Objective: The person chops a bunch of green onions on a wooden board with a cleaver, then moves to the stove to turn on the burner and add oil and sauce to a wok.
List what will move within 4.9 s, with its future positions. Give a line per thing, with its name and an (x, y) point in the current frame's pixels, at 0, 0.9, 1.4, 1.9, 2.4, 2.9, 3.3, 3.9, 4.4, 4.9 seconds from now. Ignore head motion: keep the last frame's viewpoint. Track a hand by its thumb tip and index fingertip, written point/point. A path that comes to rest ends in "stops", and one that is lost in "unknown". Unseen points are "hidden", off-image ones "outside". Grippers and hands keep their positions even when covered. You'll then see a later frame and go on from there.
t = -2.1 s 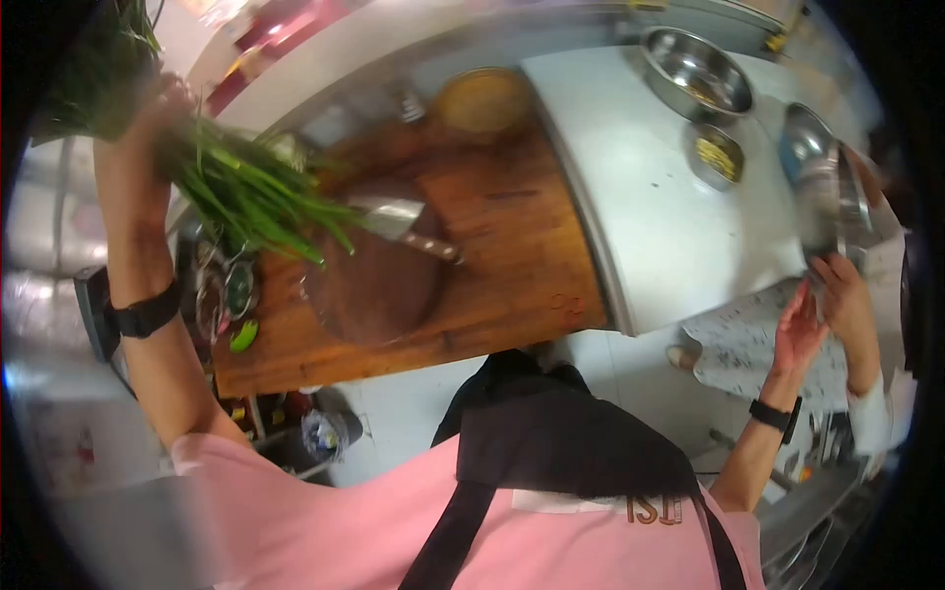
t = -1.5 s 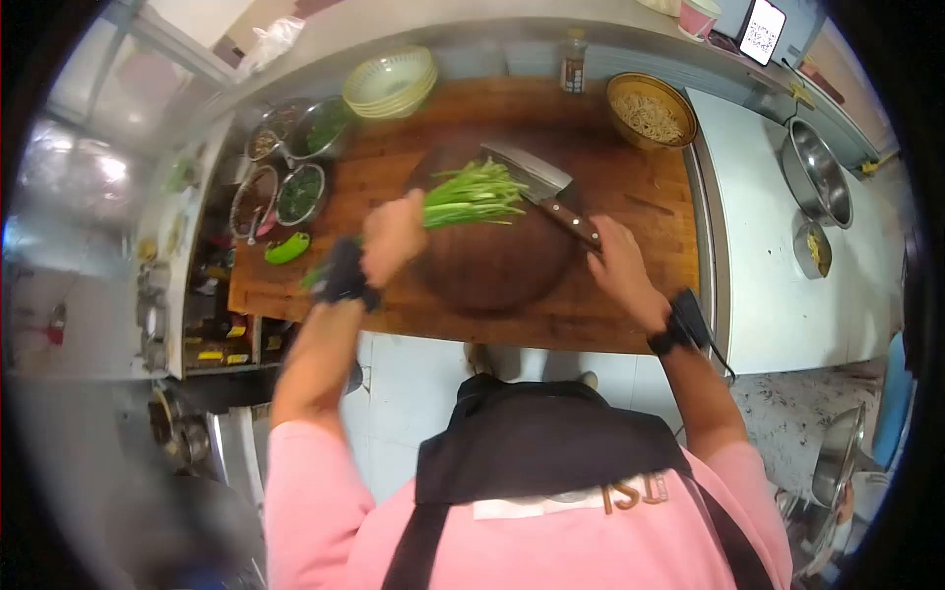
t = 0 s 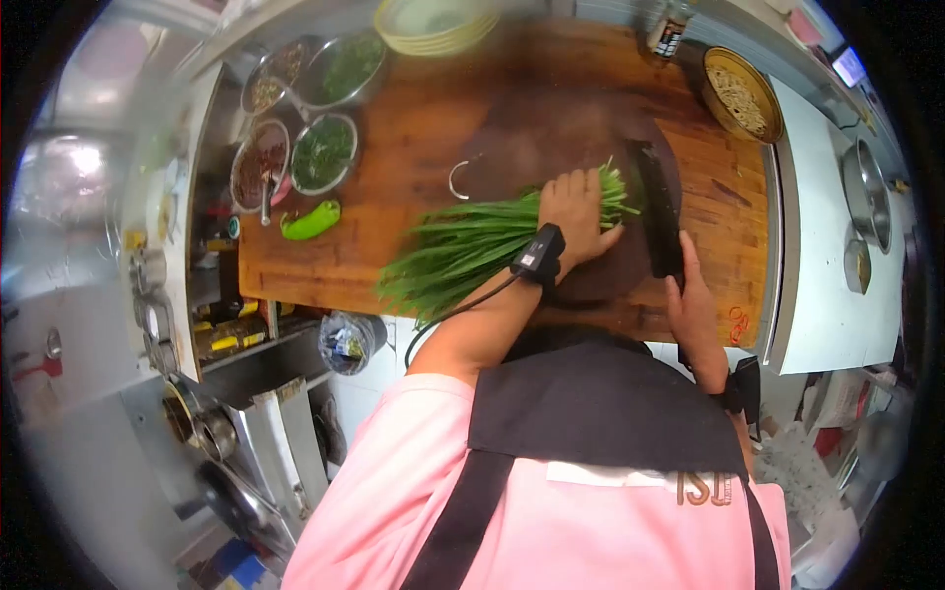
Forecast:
bunch of green onions: (495, 236) (488, 216) (494, 208) (489, 207) (490, 207) (487, 207) (485, 206) (476, 209) (473, 211) (462, 219)
cleaver with wooden handle: (657, 214) (629, 203) (635, 183) (625, 200) (623, 194) (617, 195) (612, 182) (615, 170) (610, 191) (592, 167)
left hand: (611, 220)/(596, 175) (590, 180)/(582, 168) (595, 178)/(591, 165) (594, 175)/(588, 173) (588, 171)/(586, 164) (587, 173)/(585, 167) (586, 176)/(582, 169) (588, 166)/(580, 153) (566, 165)/(561, 161) (563, 167)/(561, 156)
right hand: (671, 281)/(685, 233) (647, 270)/(655, 219) (649, 252)/(661, 194) (633, 254)/(648, 202) (641, 248)/(645, 190) (642, 257)/(640, 196) (642, 246)/(635, 185) (644, 232)/(639, 174) (641, 254)/(635, 194) (623, 224)/(619, 167)

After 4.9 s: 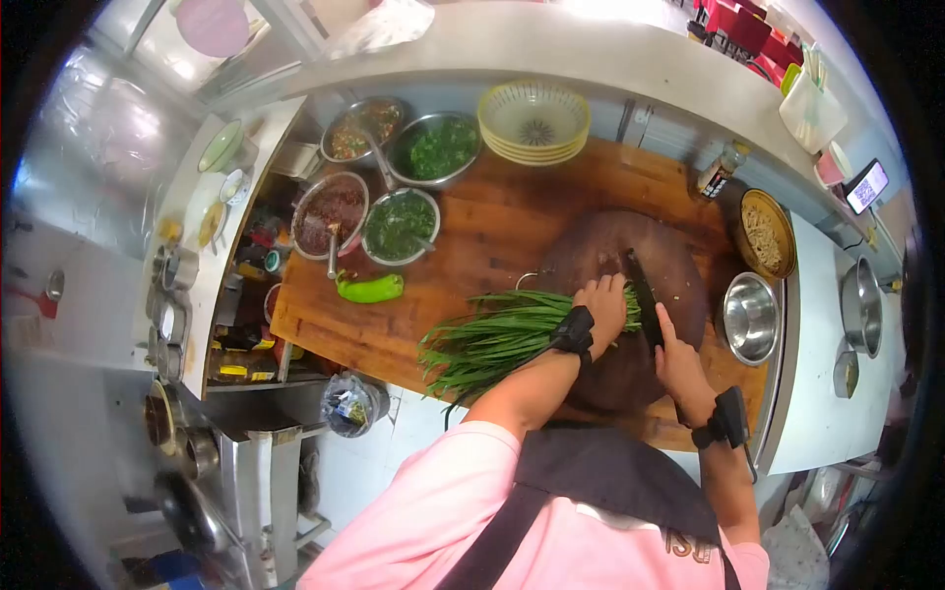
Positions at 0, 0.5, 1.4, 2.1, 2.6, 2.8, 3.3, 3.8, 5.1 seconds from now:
cleaver with wooden handle: (644, 299) (639, 302) (648, 317) (653, 315) (631, 304) (636, 300) (635, 323) (639, 327) (642, 310)
left hand: (619, 294)/(619, 284) (619, 298)/(621, 290) (616, 296)/(616, 288) (602, 295)/(598, 287) (604, 300)/(603, 292) (605, 298)/(604, 291) (603, 299)/(605, 288) (603, 296)/(605, 289) (603, 298)/(592, 279)
right hand: (661, 350)/(667, 303) (650, 360)/(656, 313) (669, 370)/(666, 318) (665, 373)/(671, 321) (642, 363)/(646, 317) (655, 354)/(655, 305) (651, 369)/(647, 322) (663, 378)/(659, 327) (659, 358)/(662, 306)

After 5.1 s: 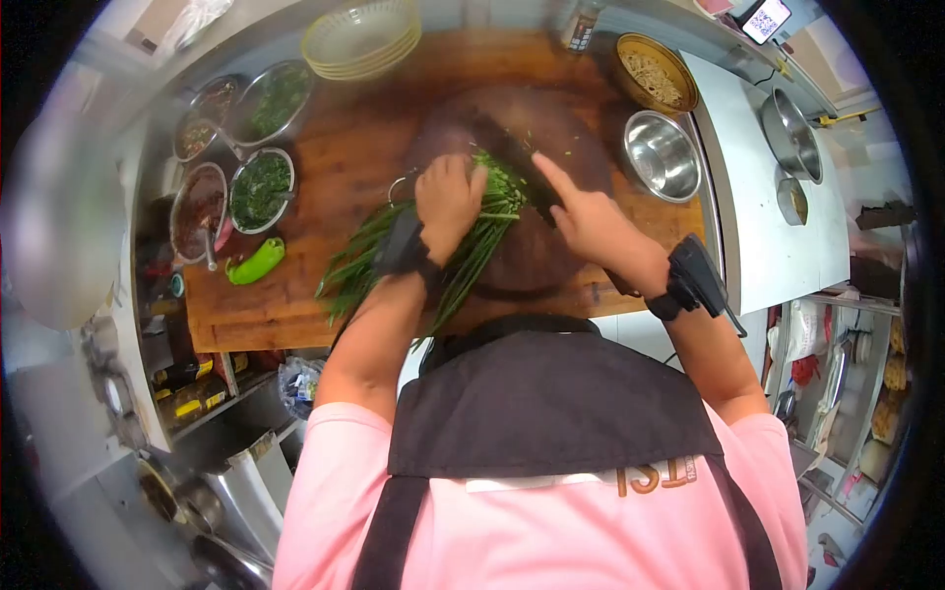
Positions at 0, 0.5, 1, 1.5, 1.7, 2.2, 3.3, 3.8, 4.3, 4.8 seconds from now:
bunch of green onions: (406, 239) (417, 241) (407, 255) (405, 255) (403, 258) (402, 256) (399, 256) (398, 256) (400, 257) (403, 245)
cleaver with wooden handle: (518, 168) (521, 182) (506, 190) (498, 184) (509, 200) (489, 175) (503, 205) (493, 205) (473, 196) (517, 171)
left hand: (478, 174)/(460, 160) (474, 215)/(460, 179) (462, 192)/(456, 190) (462, 193)/(459, 189) (461, 192)/(457, 187) (463, 195)/(459, 185) (466, 196)/(461, 186) (457, 194)/(455, 186) (448, 182)/(445, 182) (466, 250)/(444, 198)
right hand: (559, 215)/(540, 157) (565, 238)/(550, 181) (549, 233)/(522, 182) (557, 235)/(523, 181) (566, 239)/(533, 185) (541, 224)/(512, 174) (550, 247)/(522, 195) (545, 244)/(510, 193) (522, 244)/(497, 197) (559, 212)/(538, 167)

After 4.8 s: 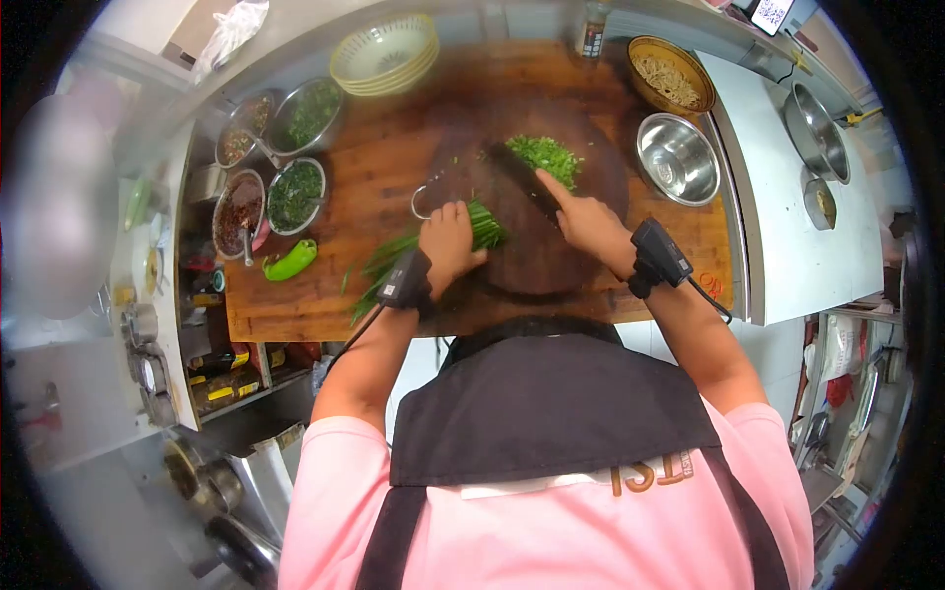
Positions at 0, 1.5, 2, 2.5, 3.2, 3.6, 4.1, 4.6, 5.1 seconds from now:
bunch of green onions: (421, 248) (438, 241) (440, 242) (438, 239) (436, 240) (431, 244) (431, 244) (431, 241) (429, 252)
cleaver with wooden handle: (524, 177) (515, 171) (526, 183) (516, 174) (504, 177) (504, 186) (508, 194) (493, 179) (500, 203)
left hand: (480, 254)/(459, 204) (489, 184)/(487, 178) (491, 188)/(488, 182) (492, 186)/(490, 182) (491, 190)/(489, 180) (492, 191)/(488, 181) (485, 189)/(482, 182) (470, 183)/(469, 177) (474, 208)/(471, 196)
right hand: (567, 216)/(545, 172) (558, 218)/(534, 172) (577, 223)/(547, 177) (568, 217)/(538, 169) (558, 223)/(529, 175) (550, 232)/(523, 185) (560, 231)/(526, 184) (547, 220)/(516, 172) (549, 242)/(518, 193)

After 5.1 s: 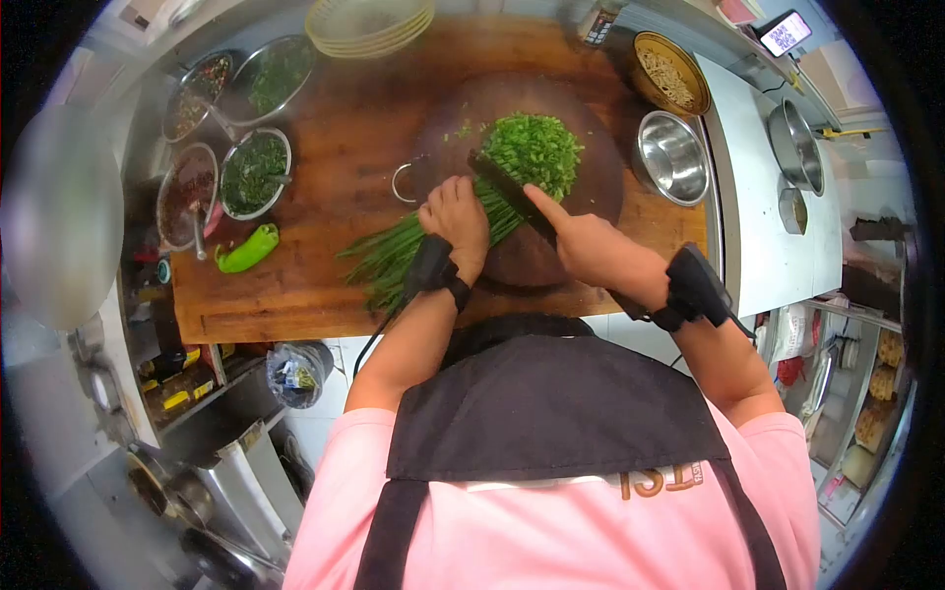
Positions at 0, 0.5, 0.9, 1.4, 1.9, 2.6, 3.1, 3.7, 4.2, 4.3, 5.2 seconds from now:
bunch of green onions: (416, 240) (410, 241) (409, 245) (410, 245) (407, 245) (409, 249) (423, 231) (473, 210) (448, 232) (442, 235) (437, 235)
cleaver with wooden handle: (512, 193) (508, 199) (498, 192) (514, 214) (495, 205) (483, 191) (536, 190) (549, 173) (535, 193) (520, 185) (513, 183)
left hand: (469, 193)/(467, 180) (471, 194)/(468, 180) (475, 204)/(473, 188) (468, 196)/(468, 185) (463, 193)/(462, 185) (452, 192)/(445, 177) (465, 236)/(447, 193) (514, 197)/(493, 169) (489, 187)/(483, 179) stops
right hand: (563, 239)/(533, 184) (564, 248)/(532, 190) (543, 244)/(522, 190) (566, 257)/(537, 198) (553, 253)/(521, 197) (530, 237)/(509, 183) (570, 256)/(568, 202) (602, 256)/(592, 206) (589, 257)/(567, 203) (568, 255)/(553, 206) (568, 248)/(550, 200)

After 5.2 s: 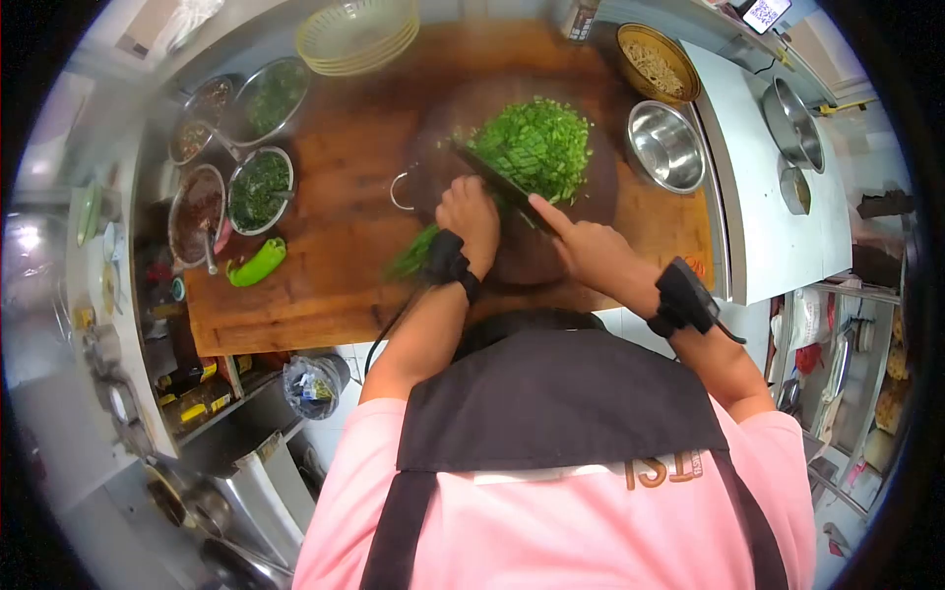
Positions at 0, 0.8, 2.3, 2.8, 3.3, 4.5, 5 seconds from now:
bunch of green onions: (436, 239) (434, 243) (424, 246) (415, 250) (418, 250) (444, 246) (449, 247)
cleaver with wooden handle: (502, 183) (509, 199) (484, 215) (455, 195) (479, 221) (517, 222) (516, 224)
left hand: (481, 196)/(477, 184) (472, 194)/(470, 187) (465, 217)/(455, 204) (467, 220)/(459, 209) (464, 220)/(456, 210) (479, 223)/(478, 212) (474, 222)/(471, 212)
right hand: (561, 243)/(539, 196) (573, 266)/(548, 211) (549, 271)/(522, 220) (515, 256)/(495, 205) (537, 287)/(520, 237) (574, 284)/(553, 235) (574, 282)/(552, 228)

